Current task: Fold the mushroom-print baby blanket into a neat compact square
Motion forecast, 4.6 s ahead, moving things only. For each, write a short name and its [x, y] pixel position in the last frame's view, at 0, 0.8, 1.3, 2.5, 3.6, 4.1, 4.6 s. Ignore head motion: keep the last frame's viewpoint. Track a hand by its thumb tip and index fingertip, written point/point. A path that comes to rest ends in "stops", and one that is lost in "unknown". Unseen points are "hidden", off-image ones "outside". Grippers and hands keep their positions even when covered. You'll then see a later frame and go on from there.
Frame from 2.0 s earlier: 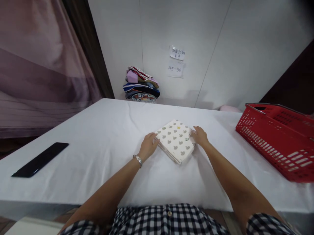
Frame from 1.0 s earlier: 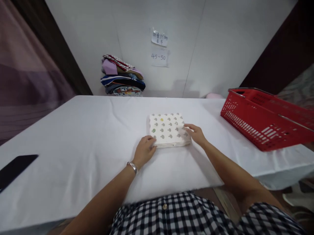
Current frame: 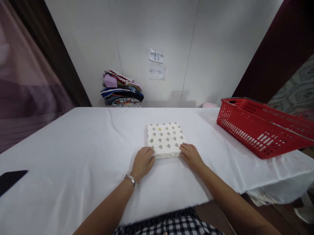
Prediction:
left hand: [152, 157]/[155, 154] [152, 148]/[150, 149] [151, 146]/[147, 149] [149, 147]/[146, 153] [152, 135]/[150, 139] [151, 136]/[147, 137] [155, 140]/[148, 140]
right hand: [182, 154]/[178, 149] [183, 154]/[178, 149] [186, 146]/[184, 141] [182, 141]/[183, 144] [179, 132]/[181, 136] [179, 136]/[182, 138] [170, 133]/[171, 127]

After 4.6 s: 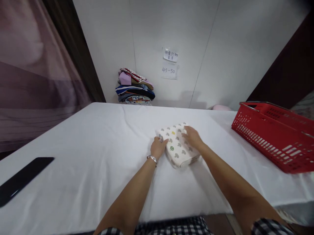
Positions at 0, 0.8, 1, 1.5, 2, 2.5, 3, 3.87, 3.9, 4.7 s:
folded cream mushroom-print baby blanket: [179, 144] [183, 142] [182, 141] [181, 140] [186, 139] [179, 137] stops
left hand: [167, 140]/[160, 139] [158, 134]/[161, 126] [158, 130]/[161, 128] [159, 132]/[158, 127] [182, 158]/[181, 150] [163, 151]/[165, 146] [166, 150]/[167, 147] [164, 149]/[166, 148] [164, 149]/[166, 147] [163, 151]/[165, 147]
right hand: [183, 134]/[184, 127] [166, 148]/[166, 138] [166, 147]/[166, 137] [167, 146]/[166, 138] [204, 139]/[201, 136] [199, 146]/[196, 145] [195, 154]/[193, 150] [198, 154]/[196, 154] [198, 154]/[196, 154] [197, 157]/[194, 151]

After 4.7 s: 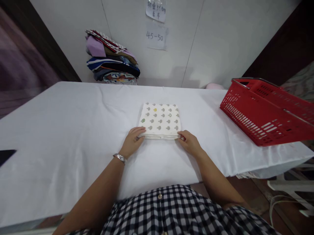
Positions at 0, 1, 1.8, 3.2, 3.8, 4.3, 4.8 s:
left hand: [144, 136]/[146, 131] [142, 135]/[146, 132] [144, 136]/[146, 133] [149, 134]/[151, 132] [151, 132]/[153, 132] [151, 133]/[153, 133] [151, 135]/[153, 135]
right hand: [180, 139]/[177, 134] [182, 135]/[180, 134] [181, 137]/[178, 134] [177, 135]/[173, 133] [172, 136]/[170, 132] [175, 134]/[170, 132] [175, 137]/[170, 135]

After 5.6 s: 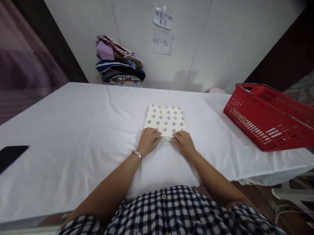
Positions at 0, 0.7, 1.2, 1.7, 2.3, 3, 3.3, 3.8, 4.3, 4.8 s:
left hand: [161, 137]/[161, 135] [162, 135]/[163, 137] [161, 137]/[162, 139] [161, 138]/[160, 139] [147, 137]/[147, 135] [155, 141]/[155, 139] [156, 142]/[153, 139] [154, 142]/[153, 141] [155, 140]/[156, 139] [156, 140]/[156, 138]
right hand: [175, 138]/[172, 135] [172, 136]/[167, 135] [170, 139]/[166, 136] [170, 140]/[167, 137] [179, 140]/[174, 137] [188, 139]/[184, 133] [177, 138]/[173, 135] [161, 140]/[157, 138] [167, 139]/[162, 136] [196, 133]/[193, 134]

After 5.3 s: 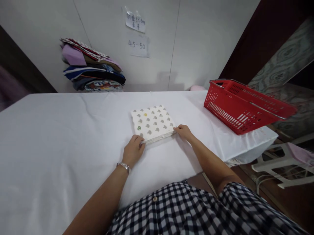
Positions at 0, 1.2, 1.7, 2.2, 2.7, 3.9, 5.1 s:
folded cream mushroom-print baby blanket: [153, 123] [152, 123] [153, 124] [153, 125] [153, 126] [154, 125] [146, 125]
left hand: [144, 143]/[144, 141] [144, 141]/[145, 144] [144, 131]/[146, 130] [146, 131]/[144, 125] [146, 119]/[140, 113] [140, 121]/[131, 116] [132, 137]/[134, 134]
right hand: [174, 128]/[178, 132] [161, 131]/[158, 123] [147, 136]/[148, 127] [157, 120]/[158, 113] [157, 120]/[158, 115] [168, 124]/[167, 120] [153, 138]/[150, 135]

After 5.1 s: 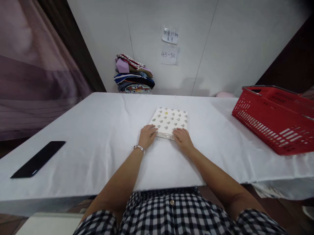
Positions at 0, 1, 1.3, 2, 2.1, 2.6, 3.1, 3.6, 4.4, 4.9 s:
left hand: [156, 132]/[158, 130] [158, 133]/[160, 131] [157, 131]/[160, 132] [159, 133]/[161, 131] [159, 133]/[161, 131] [158, 131]/[161, 130] [161, 133]/[162, 135] [162, 133]/[163, 135] [162, 134]/[164, 135] [162, 134]/[164, 133]
right hand: [175, 136]/[171, 133] [170, 133]/[168, 134] stops

